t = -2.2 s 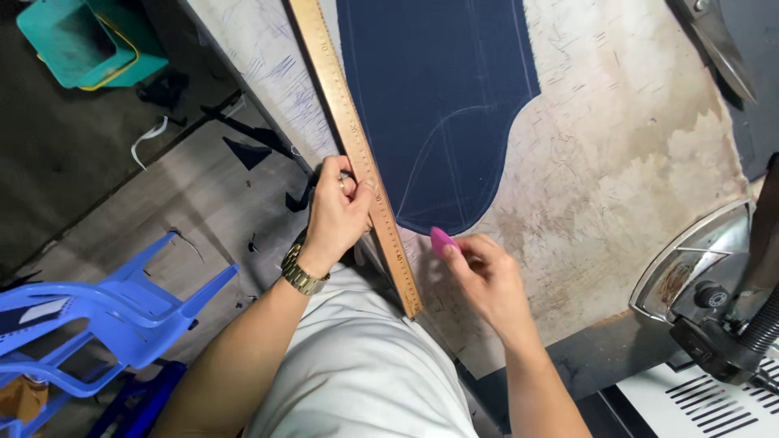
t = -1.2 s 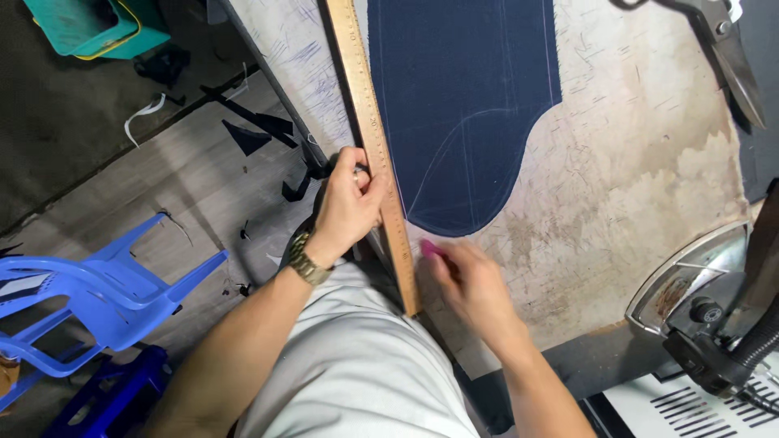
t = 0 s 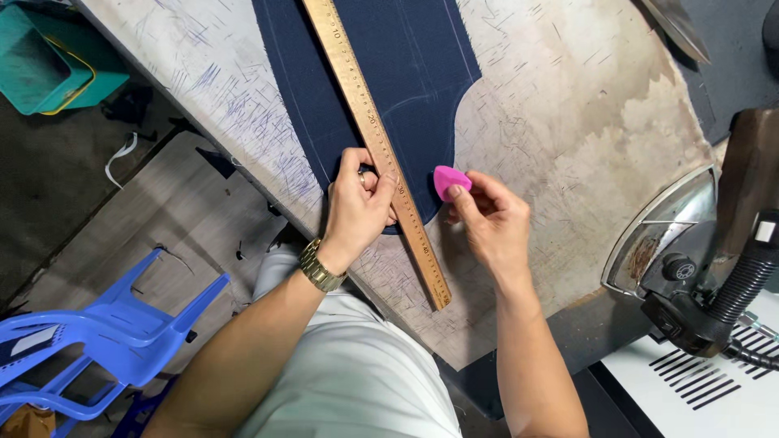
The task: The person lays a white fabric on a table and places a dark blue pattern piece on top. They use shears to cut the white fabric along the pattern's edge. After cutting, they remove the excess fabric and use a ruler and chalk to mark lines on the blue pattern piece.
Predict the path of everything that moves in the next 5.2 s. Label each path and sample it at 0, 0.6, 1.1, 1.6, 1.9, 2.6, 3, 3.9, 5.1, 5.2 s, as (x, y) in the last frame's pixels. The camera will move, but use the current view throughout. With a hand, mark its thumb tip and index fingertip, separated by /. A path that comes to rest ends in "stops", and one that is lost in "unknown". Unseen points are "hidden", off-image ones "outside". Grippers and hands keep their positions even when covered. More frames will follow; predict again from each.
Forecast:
wooden ruler: (369, 122) (367, 123) (327, 91) outside outside stops
pink tailor's chalk: (450, 183) (402, 147) (493, 310) (512, 328) stops
curved white fabric strip: hidden hidden hidden outside outside outside outside (395, 49) (499, 104) (496, 100)
left hand: (388, 180)/(378, 167) (387, 179)/(377, 169) (341, 164)/(334, 151) outside outside outside (388, 68)/(372, 67) (396, 38)/(369, 27) (480, 44)/(486, 44) (482, 67)/(486, 69)
right hand: (453, 194)/(462, 181) (406, 159)/(412, 142) (491, 318)/(485, 305) outside (497, 353)/(527, 337) (663, 333)/(704, 334) (452, 75)/(449, 74) (427, 33)/(455, 14) (472, 144)/(480, 160) (470, 139)/(481, 152)

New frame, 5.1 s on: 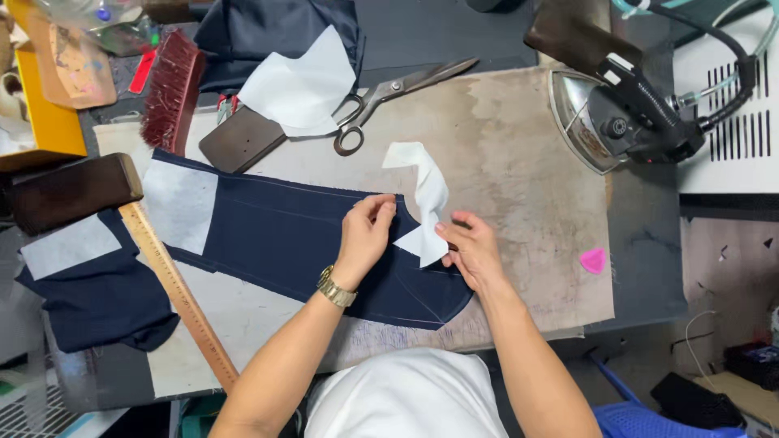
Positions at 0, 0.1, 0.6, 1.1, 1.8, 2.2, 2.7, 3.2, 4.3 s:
curved white fabric strip: (426, 195) (422, 197) (409, 201) (405, 250) (419, 259) (421, 258) stops
left hand: (389, 206)/(390, 197) (401, 210)/(403, 202) (399, 202)/(395, 199) (403, 285)/(400, 285) (391, 244)/(381, 217) (376, 204)/(366, 209) (395, 204)/(381, 209) (401, 218)/(401, 212) (388, 322)/(401, 318)
right hand: (440, 229)/(453, 223) (436, 231)/(448, 222) (438, 218)/(456, 196) (429, 276)/(442, 259) (462, 284)/(473, 269) (463, 282)/(474, 266) (466, 283)/(479, 267) (468, 283)/(482, 268) (481, 284)/(486, 273)

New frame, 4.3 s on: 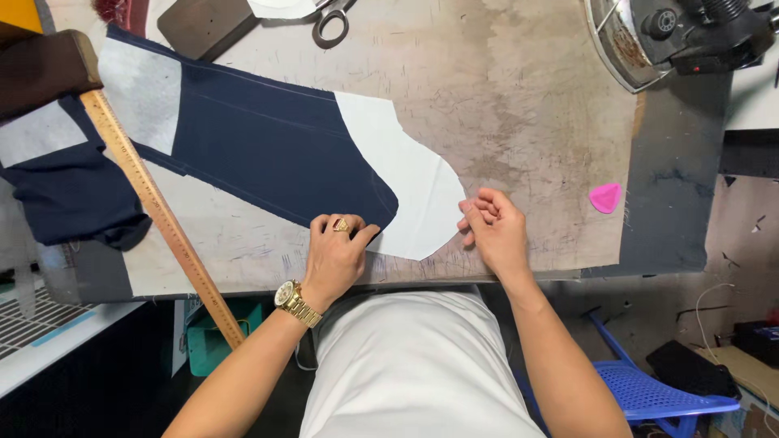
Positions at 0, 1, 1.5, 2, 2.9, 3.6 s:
steam iron: (669, 27) (669, 27) (669, 27) (562, 75) (378, 156) (348, 102)
left hand: (362, 240)/(376, 237) (430, 221)/(438, 220) (364, 219)/(381, 212) (361, 259)/(374, 252) (263, 246)/(267, 239) (256, 241)/(262, 235)
right hand: (470, 210)/(478, 199) (583, 131)/(585, 120) (712, 65)/(752, 27) unknown

